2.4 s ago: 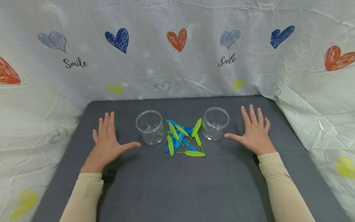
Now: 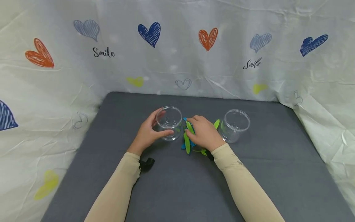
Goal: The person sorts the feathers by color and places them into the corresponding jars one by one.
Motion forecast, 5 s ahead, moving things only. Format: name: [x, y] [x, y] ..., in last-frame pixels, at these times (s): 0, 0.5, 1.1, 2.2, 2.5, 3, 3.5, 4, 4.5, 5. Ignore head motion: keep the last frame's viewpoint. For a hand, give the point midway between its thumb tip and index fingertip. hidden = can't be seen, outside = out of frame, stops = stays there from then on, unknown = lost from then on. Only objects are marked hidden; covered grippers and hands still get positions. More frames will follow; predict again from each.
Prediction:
green feather: [187, 143] [187, 143] [188, 143] [188, 124] [179, 118] [170, 117] [171, 126] [172, 131] stops
right hand: [175, 125] [177, 129] [174, 129] [175, 110] [166, 104] [159, 107] [158, 115] [158, 117] [180, 121] [188, 139]

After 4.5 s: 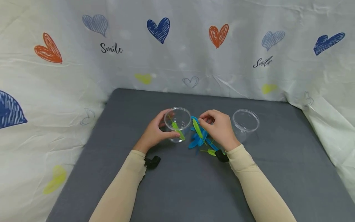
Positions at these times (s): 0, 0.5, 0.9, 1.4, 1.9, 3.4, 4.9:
green feather: [197, 129] [197, 129] [197, 129] [199, 128] [199, 127] [188, 115] [176, 124]
right hand: [188, 120] [194, 139] [195, 142] [196, 143] [198, 141] [192, 122] [172, 119]

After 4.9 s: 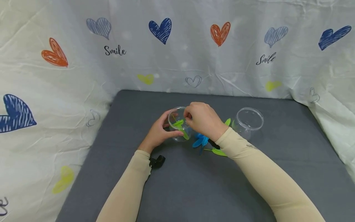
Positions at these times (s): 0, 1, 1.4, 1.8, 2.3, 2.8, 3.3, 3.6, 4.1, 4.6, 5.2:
green feather: [218, 152] [218, 152] [218, 152] [218, 152] [217, 151] hidden hidden hidden hidden [188, 125] [185, 117]
right hand: [176, 118] [185, 115] [193, 134] [196, 147] [197, 149] [197, 148] [199, 150] [199, 149] [193, 139] [182, 121] [166, 106]

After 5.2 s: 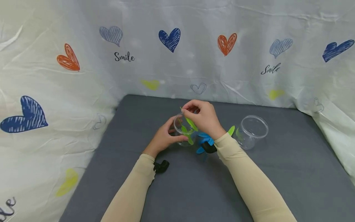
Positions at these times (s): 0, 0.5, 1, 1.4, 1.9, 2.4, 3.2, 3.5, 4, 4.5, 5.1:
green feather: [191, 123] [185, 120] [187, 124] [190, 131] stops
right hand: [172, 111] [166, 108] [170, 114] [176, 116] [194, 120] [208, 134] [210, 145] [209, 144] [209, 143] [207, 141] [202, 129]

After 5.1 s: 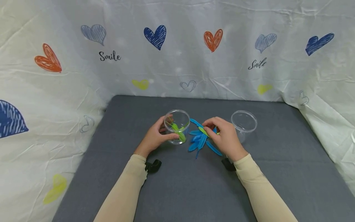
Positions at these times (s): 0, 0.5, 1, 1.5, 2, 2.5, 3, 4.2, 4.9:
green feather: [217, 131] [205, 130] [194, 129] [183, 128] stops
right hand: [192, 127] [182, 114] [171, 112] [165, 115] [164, 117] [167, 118] [183, 119] [208, 142] [214, 150]

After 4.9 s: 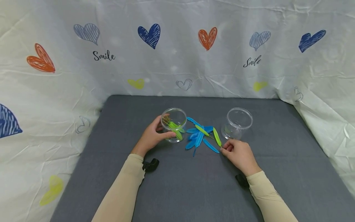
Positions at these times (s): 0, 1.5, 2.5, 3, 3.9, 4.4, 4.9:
green feather: [217, 138] [217, 133] [191, 123] [181, 120] [172, 124] stops
right hand: [211, 148] [212, 148] [195, 133] [187, 126] [172, 123] [167, 120] [177, 117]

